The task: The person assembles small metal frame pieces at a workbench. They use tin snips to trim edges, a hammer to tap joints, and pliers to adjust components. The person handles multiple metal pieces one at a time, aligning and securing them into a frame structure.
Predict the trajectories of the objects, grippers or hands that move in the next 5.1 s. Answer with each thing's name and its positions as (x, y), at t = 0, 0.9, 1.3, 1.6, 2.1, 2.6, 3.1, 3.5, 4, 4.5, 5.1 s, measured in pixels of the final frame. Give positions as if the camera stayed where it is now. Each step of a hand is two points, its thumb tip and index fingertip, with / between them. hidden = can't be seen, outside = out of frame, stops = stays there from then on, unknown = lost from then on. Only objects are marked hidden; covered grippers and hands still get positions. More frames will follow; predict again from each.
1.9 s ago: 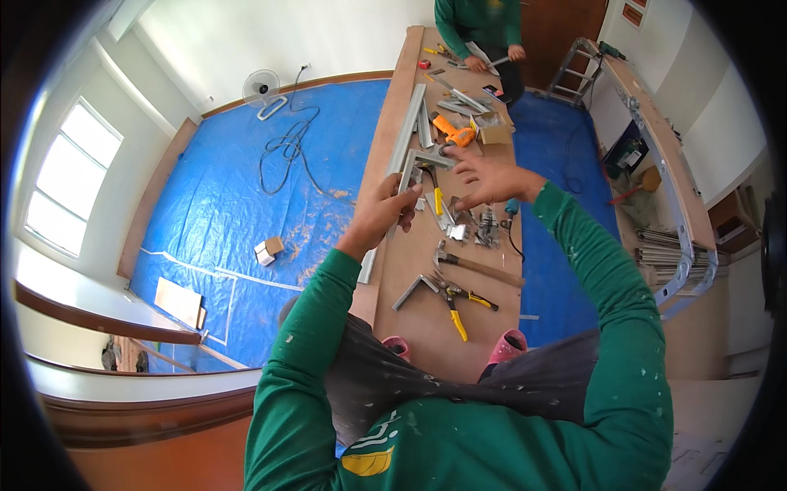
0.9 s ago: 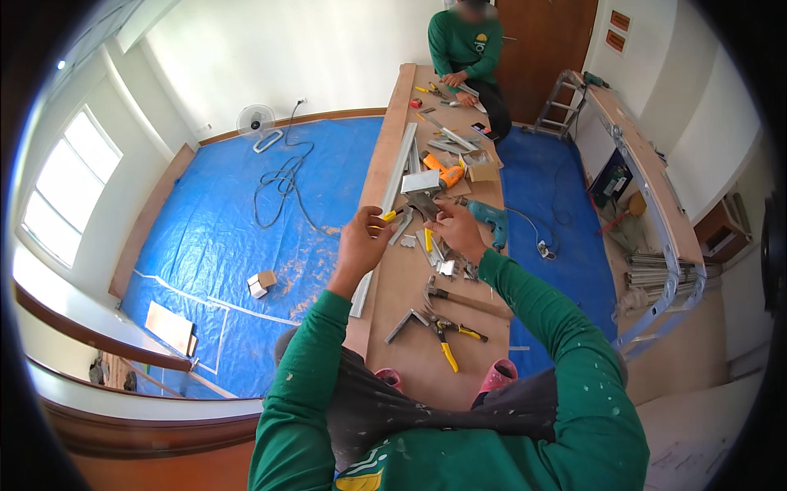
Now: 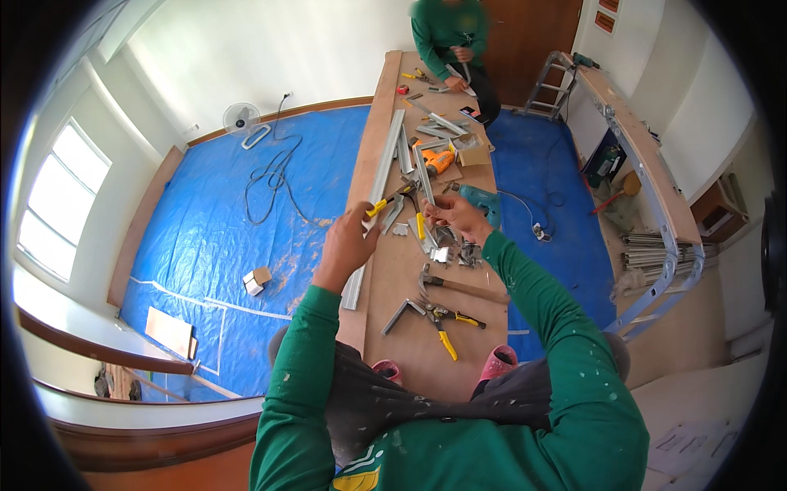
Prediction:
L-shaped metal frame piece: (424, 176) (373, 140) (412, 78) (411, 69) (414, 58) (436, 58) (433, 60) (443, 58) (455, 48) (453, 38) (442, 38)
left hand: (379, 226)/(369, 210) (383, 145)/(380, 140) (417, 87)/(411, 80) (414, 78)/(409, 71) (410, 68)/(407, 55) (420, 59)/(430, 50) (420, 61)/(427, 52) (427, 59)/(435, 49) (446, 54)/(444, 49) (448, 41)/(444, 42) (438, 42)/(432, 39)
right hand: (424, 207)/(420, 207) (438, 264)/(447, 263) (443, 282)/(450, 291) (449, 284)/(452, 293) (443, 289)/(446, 298) stops

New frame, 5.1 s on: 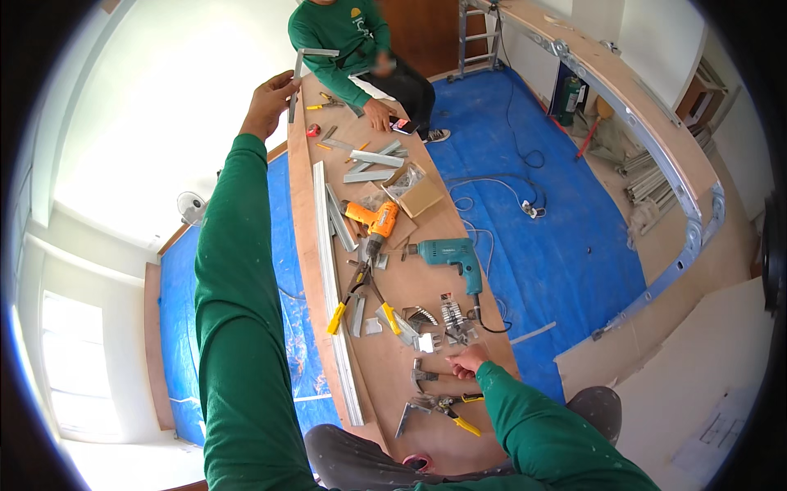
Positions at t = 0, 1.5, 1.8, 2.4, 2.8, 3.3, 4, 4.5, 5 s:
L-shaped metal frame piece: (300, 69) (273, 241) (376, 316) (433, 315) (376, 217) (313, 169) (303, 168) (296, 162) (295, 158)
left hand: (295, 80)/(291, 75) (274, 248)/(276, 238) (384, 325)/(378, 309) (434, 326)/(417, 319) (320, 323)/(321, 325) (314, 316)/(325, 324) stops
right hand: (443, 358)/(451, 367) (451, 352)/(458, 359) (453, 349)/(459, 357) (443, 332)/(445, 323) (399, 236)/(400, 225) (316, 174)/(314, 169) (316, 175)/(316, 167) (311, 164)/(308, 158) (309, 158)/(308, 151)

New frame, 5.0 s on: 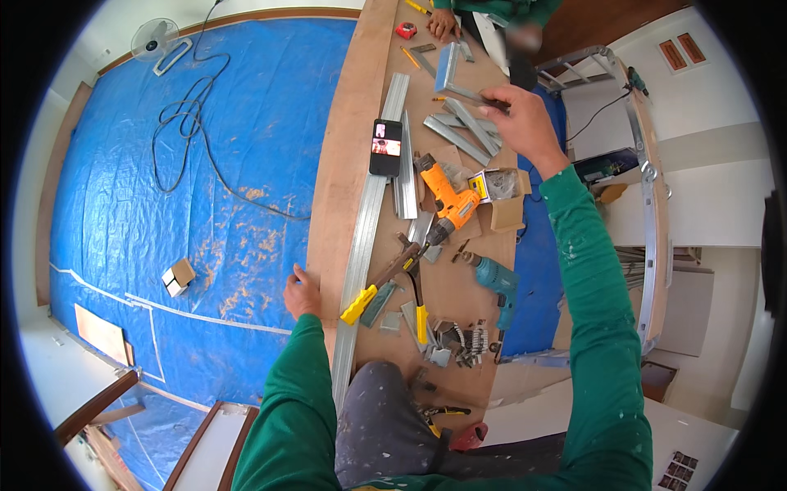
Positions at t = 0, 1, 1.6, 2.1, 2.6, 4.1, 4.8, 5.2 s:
L-shaped metal frame piece: (459, 86) (450, 99) (469, 100) (454, 91) (471, 94) (582, 196) (549, 417) (574, 426)
left hand: (299, 263)/(301, 276) (300, 264)/(301, 277) (299, 263)/(303, 278) (298, 262)/(301, 275) (299, 260)/(303, 275) (297, 263)/(299, 276) (294, 258)/(296, 268) (294, 249)/(294, 259)
right hand: (484, 109)/(483, 96) (467, 124)/(467, 109) (468, 122)/(463, 112) (454, 128)/(461, 116) (479, 116)/(475, 103) (580, 205)/(563, 196) (548, 419)/(544, 413) (574, 424)/(569, 415)

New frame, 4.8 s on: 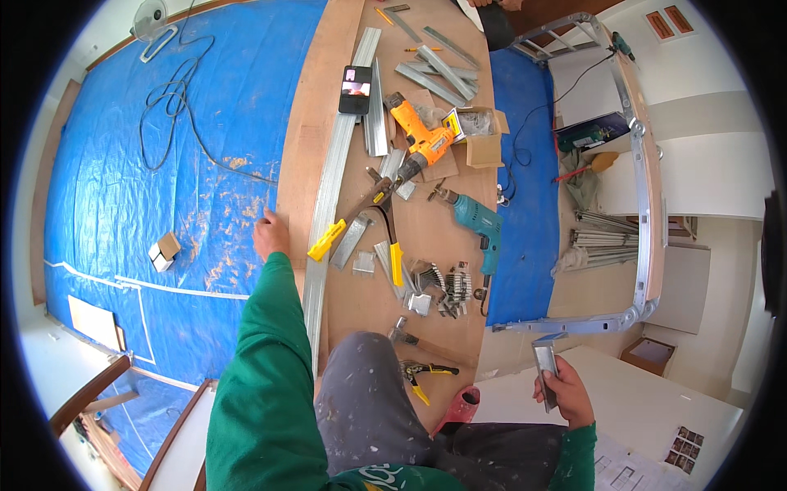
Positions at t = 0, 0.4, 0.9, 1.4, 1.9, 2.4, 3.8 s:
L-shaped metal frame piece: (546, 371) (576, 381) (516, 314) (481, 352) (418, 392) (454, 393) (397, 366)
left hand: (269, 207)/(272, 221) (269, 199)/(271, 213) (214, 222)/(223, 227) (488, 370)/(482, 324) (428, 412)/(416, 371) (453, 416)/(443, 383) (386, 390)/(368, 365)
right hand: (545, 373)/(540, 366) (576, 379)/(569, 369) (518, 327)/(504, 328) (488, 347)/(463, 367) (536, 414)/(557, 393) (471, 402)/(451, 373) (395, 363)/(392, 348)

